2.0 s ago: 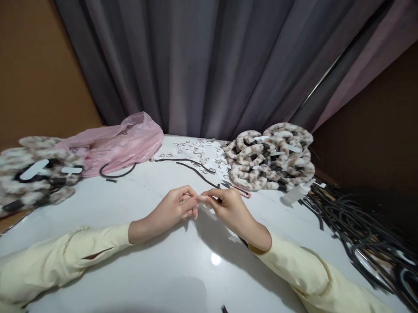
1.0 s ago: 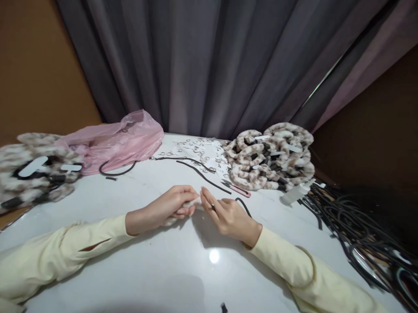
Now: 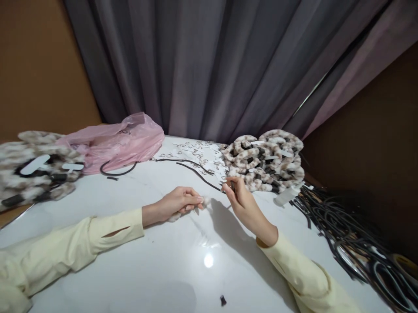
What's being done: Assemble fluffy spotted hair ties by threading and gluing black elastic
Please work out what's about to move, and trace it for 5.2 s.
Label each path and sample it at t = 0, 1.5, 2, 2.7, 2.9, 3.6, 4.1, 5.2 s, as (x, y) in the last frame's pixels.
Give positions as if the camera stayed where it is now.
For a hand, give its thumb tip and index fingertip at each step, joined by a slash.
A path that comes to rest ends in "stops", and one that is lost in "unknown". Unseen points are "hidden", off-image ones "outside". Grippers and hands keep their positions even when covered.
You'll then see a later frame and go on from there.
fluffy spotted hair tie: (186, 211) (180, 216) (174, 198) (175, 198) (177, 199) (198, 212) hidden (177, 192)
black elastic cord: (232, 190) (248, 216) (249, 216) (246, 214) (238, 209) (217, 199) (227, 200) (207, 236)
left hand: (205, 198)/(201, 205) (208, 199)/(200, 209) (207, 213)/(201, 212) (204, 213)/(200, 211) (202, 218)/(199, 217) (205, 209)/(203, 211) unknown
right hand: (227, 186)/(225, 180) (211, 210)/(203, 212) (212, 209)/(202, 211) (221, 206)/(207, 207) (222, 204)/(211, 205) (224, 201)/(208, 192) (210, 210)/(200, 204) (206, 212)/(214, 225)

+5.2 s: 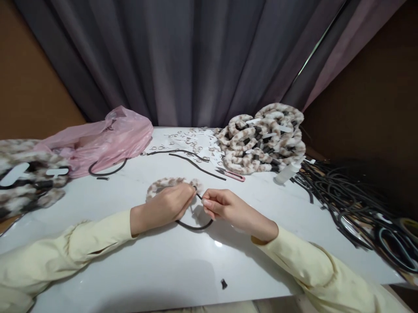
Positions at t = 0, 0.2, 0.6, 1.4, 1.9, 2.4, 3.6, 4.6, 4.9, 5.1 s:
fluffy spotted hair tie: (168, 184) (172, 188) (177, 193) (171, 191) (196, 197) (197, 194) (194, 192) (207, 201) (206, 202) (195, 204)
black elastic cord: (204, 225) (209, 241) (210, 227) (195, 192) (196, 184) (205, 178) (204, 200) (228, 212) (225, 205) (202, 181)
left hand: (191, 198)/(192, 203) (190, 201)/(191, 207) (190, 209)/(201, 214) (195, 215)/(203, 215) (194, 211)/(203, 209) (196, 192)/(199, 195) (199, 179)/(196, 186) (205, 189)/(213, 188) (206, 186)/(206, 194) (203, 172)/(198, 182)
right hand: (199, 201)/(209, 213) (203, 206)/(214, 214) (213, 200)/(204, 205) (213, 206)/(202, 200) (211, 202)/(203, 205) (208, 194)/(201, 192) (211, 195)/(208, 205) (218, 175)/(215, 185) (213, 177)/(210, 181) (218, 184)/(209, 180)

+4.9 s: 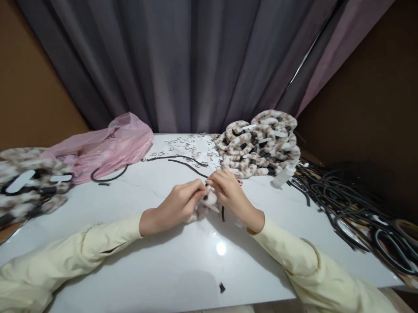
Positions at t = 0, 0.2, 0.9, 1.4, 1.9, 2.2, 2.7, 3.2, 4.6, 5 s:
fluffy spotted hair tie: (204, 205) (194, 208) (190, 204) (195, 201) (203, 211) (205, 214) (208, 221) (212, 227) (197, 195) (204, 192)
black elastic cord: (222, 209) (200, 185) (197, 187) (199, 196) (211, 199) (213, 198) (216, 205) (218, 213) (198, 188) (201, 190)
left hand: (204, 190)/(204, 198) (201, 177)/(197, 187) (198, 176)/(192, 182) (199, 184)/(199, 189) (201, 189)/(206, 189) (201, 190)/(207, 188) (203, 197)/(214, 190) (208, 204)/(216, 204) (199, 178)/(193, 178) (200, 182)/(196, 181)
right hand: (211, 181)/(208, 185) (215, 188)/(206, 185) (196, 201)/(190, 187) (201, 198)/(208, 211) (219, 191)/(209, 194) (220, 187)/(207, 189) (219, 189)/(207, 190) (212, 193)/(204, 199) (198, 194)/(200, 206) (194, 198)/(200, 216)

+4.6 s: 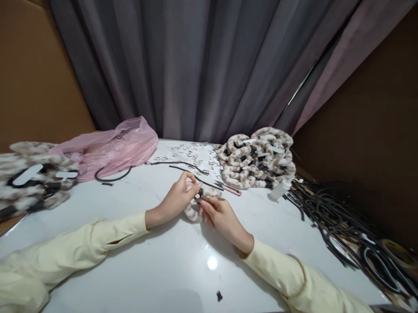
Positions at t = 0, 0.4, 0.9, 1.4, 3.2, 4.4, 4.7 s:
fluffy spotted hair tie: (199, 202) (207, 199) (206, 200) (199, 204) (194, 207) (206, 215) (207, 218)
left hand: (202, 185)/(196, 185) (203, 188)/(200, 187) (203, 190)/(205, 190) (202, 192)/(200, 200) unknown
right hand: (199, 200)/(201, 213) (196, 204)/(200, 222) (198, 203)/(204, 220) (203, 205)/(203, 214) (199, 204)/(193, 195) (214, 198)/(212, 203) (211, 197)/(211, 203)

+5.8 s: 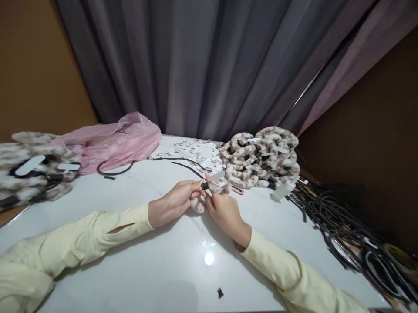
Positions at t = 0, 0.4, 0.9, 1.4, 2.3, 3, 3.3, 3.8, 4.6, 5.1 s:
fluffy spotted hair tie: (208, 193) (208, 193) (205, 197) (208, 189) (207, 193) (209, 203) (212, 203) (207, 192) (203, 192) (208, 197)
black elastic cord: (205, 186) (206, 188) (203, 197) (204, 194) (206, 197) (208, 204) (211, 202) (206, 194) (208, 194) (211, 195)
left hand: (209, 182)/(202, 189) (207, 180)/(202, 185) (208, 188)/(206, 195) (206, 187)/(203, 194) (206, 189)/(202, 198) (208, 200)/(206, 206) (205, 201)/(204, 204) (208, 192)/(199, 197) (210, 200)/(201, 205) (211, 199)/(204, 203)
right hand: (206, 193)/(207, 199) (202, 193)/(201, 207) (202, 201)/(205, 215) (206, 203)/(208, 212) (216, 202)/(210, 204) (213, 198)/(210, 204) (212, 193)/(211, 197) (205, 203)/(202, 198) (207, 205)/(208, 203) (210, 190)/(213, 200)

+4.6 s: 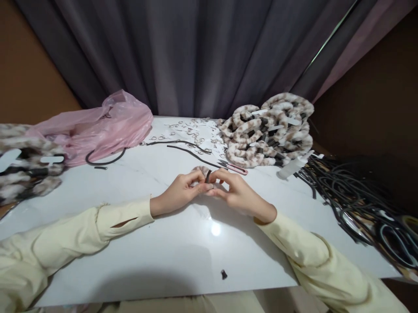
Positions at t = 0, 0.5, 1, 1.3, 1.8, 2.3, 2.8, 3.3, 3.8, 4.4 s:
fluffy spotted hair tie: (202, 176) (208, 181) (199, 179) (199, 178) (207, 182) (206, 190) (219, 202) (219, 204) (210, 189) (205, 195)
black elastic cord: (208, 177) (212, 178) (204, 177) (205, 181) (215, 178) (213, 189) (217, 194) (216, 192) (209, 185) (205, 188)
left hand: (210, 183)/(201, 189) (212, 183)/(204, 188) (203, 170)/(199, 177) (204, 174)/(200, 181) (211, 184)/(205, 190) (213, 199)/(210, 205) (213, 198)/(212, 194) (212, 199)/(208, 198) (208, 179)/(203, 187) (210, 175)/(198, 186)
right hand: (207, 190)/(208, 187) (210, 173)/(214, 183) (209, 182)/(208, 187) (212, 180)/(212, 187) (215, 168)/(217, 176) (205, 177)/(210, 184) (213, 190)/(210, 192) (209, 187)/(208, 190) (216, 187)/(209, 186) (214, 188)/(205, 192)

